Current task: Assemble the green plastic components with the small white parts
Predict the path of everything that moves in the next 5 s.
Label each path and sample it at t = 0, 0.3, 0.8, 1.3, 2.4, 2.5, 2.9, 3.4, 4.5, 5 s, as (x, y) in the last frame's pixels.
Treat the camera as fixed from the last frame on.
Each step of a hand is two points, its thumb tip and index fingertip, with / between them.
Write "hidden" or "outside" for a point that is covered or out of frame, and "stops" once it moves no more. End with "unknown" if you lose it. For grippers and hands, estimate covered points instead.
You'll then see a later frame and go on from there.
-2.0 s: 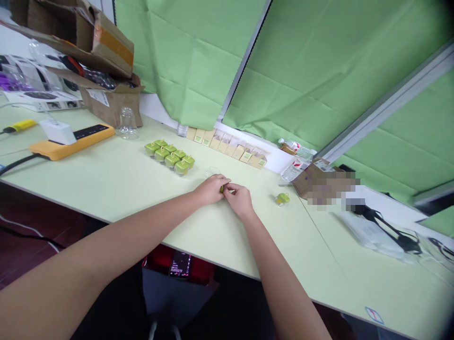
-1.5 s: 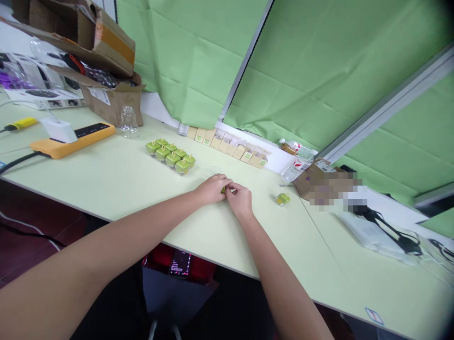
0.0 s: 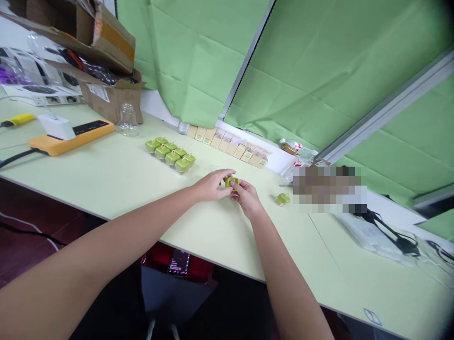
left hand: (230, 188)/(237, 176) (226, 186)/(227, 187) (225, 186)/(224, 187) (226, 186)/(225, 187) (226, 187)/(224, 189) (226, 187)/(224, 189) (226, 187)/(224, 189) (225, 188)/(224, 189) (231, 181)/(230, 181) (230, 174)/(228, 176)

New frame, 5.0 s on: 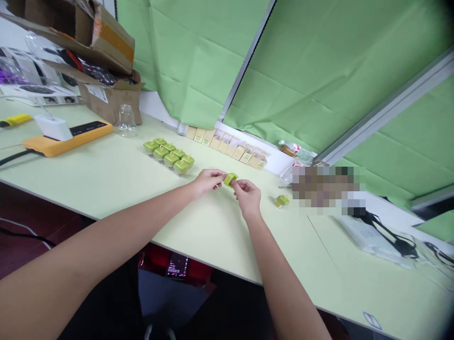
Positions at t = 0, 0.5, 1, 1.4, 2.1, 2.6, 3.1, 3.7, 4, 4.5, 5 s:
small green-lidded container with white insert: (230, 179) (227, 182) (227, 184) (227, 186) (229, 183) (228, 183) (227, 183) stops
right hand: (233, 180)/(235, 184) (228, 182)/(226, 185) (229, 184)/(227, 186) (228, 185)/(227, 188) (231, 183)/(231, 185) (231, 184)/(230, 186) (227, 182)/(229, 185) (227, 183)/(224, 181) (227, 184)/(225, 183) (238, 183)/(234, 181) (231, 179)/(232, 180)

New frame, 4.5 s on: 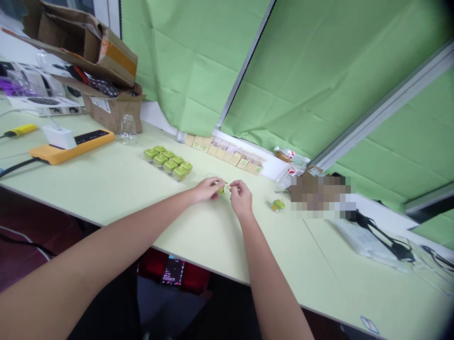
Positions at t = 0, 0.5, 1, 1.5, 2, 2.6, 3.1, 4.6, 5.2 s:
left hand: (227, 183)/(225, 185) (227, 183)/(225, 186) (227, 183)/(226, 186) (227, 183)/(226, 186) (229, 183)/(226, 186) (228, 183)/(229, 186) (228, 183)/(227, 187) (221, 189)/(222, 189) (217, 188)/(217, 189)
right hand: (233, 188)/(230, 186) (227, 185)/(228, 186) (226, 185)/(227, 187) (225, 186)/(226, 188) (225, 186)/(224, 185) (224, 185)/(224, 184) (225, 185)/(223, 184) (225, 188)/(222, 187) (222, 188)/(219, 185)

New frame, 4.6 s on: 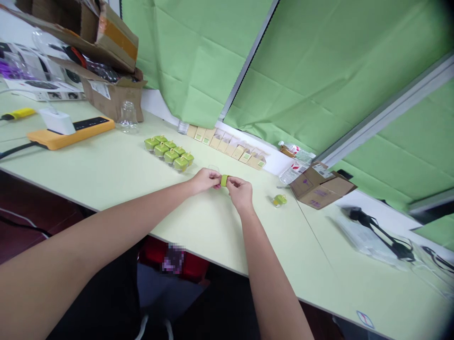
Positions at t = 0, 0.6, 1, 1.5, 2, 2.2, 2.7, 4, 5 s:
left hand: (223, 182)/(224, 181) (219, 180)/(218, 181) (218, 174)/(217, 176) (223, 176)/(224, 178) (221, 177)/(223, 179) (222, 177)/(222, 179) (221, 177)/(223, 180) (226, 174)/(225, 175) (222, 170)/(219, 171)
right hand: (227, 181)/(224, 179) (224, 180)/(221, 177) (224, 178)/(222, 175) (226, 178)/(224, 176) (226, 180)/(223, 177) (226, 180)/(223, 177) (226, 180)/(223, 178) (228, 174)/(230, 174) (231, 174)/(236, 174)

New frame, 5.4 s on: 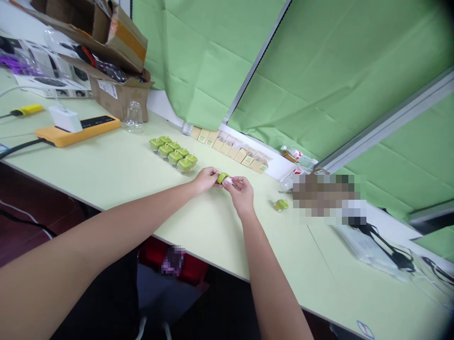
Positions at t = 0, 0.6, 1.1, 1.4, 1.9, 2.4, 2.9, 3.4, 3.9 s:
small green-lidded container with white insert: (223, 178) (222, 178) (222, 179) (222, 180) (223, 178) (223, 175) (226, 177) (232, 188) (234, 182)
left hand: (222, 175)/(220, 176) (220, 178)/(220, 176) (221, 179)/(220, 178) (220, 180)/(220, 179) (222, 179)/(222, 177) (225, 178)/(224, 175) (226, 176)/(225, 176) (220, 171)/(221, 167) (224, 191)/(227, 176)
right hand: (226, 182)/(231, 180) (222, 184)/(227, 176) (223, 185)/(225, 177) (222, 186)/(223, 178) (221, 186)/(228, 175) (235, 178)/(238, 177) (240, 178)/(238, 180) (233, 181)/(234, 183) (239, 177)/(237, 177)

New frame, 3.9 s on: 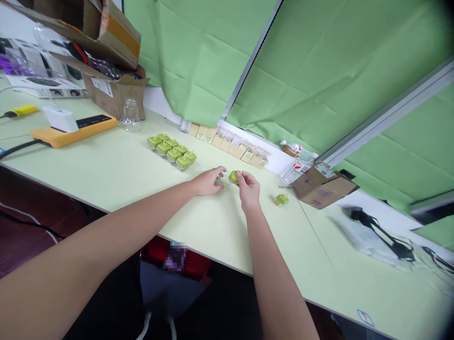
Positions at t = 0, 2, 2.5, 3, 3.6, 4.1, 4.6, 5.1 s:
small green-lidded container with white insert: (233, 178) (274, 193) stops
small green-lidded container with white insert: (183, 162) (183, 162) (183, 162) (197, 170) (213, 179) (217, 174) (218, 172) (232, 175)
left hand: (224, 187)/(227, 173) (223, 189)/(227, 179) (223, 189)/(227, 180) (204, 151)/(208, 146) (219, 169)/(221, 164) (222, 183)/(224, 170) (219, 182)/(223, 163) (215, 179)/(215, 168)

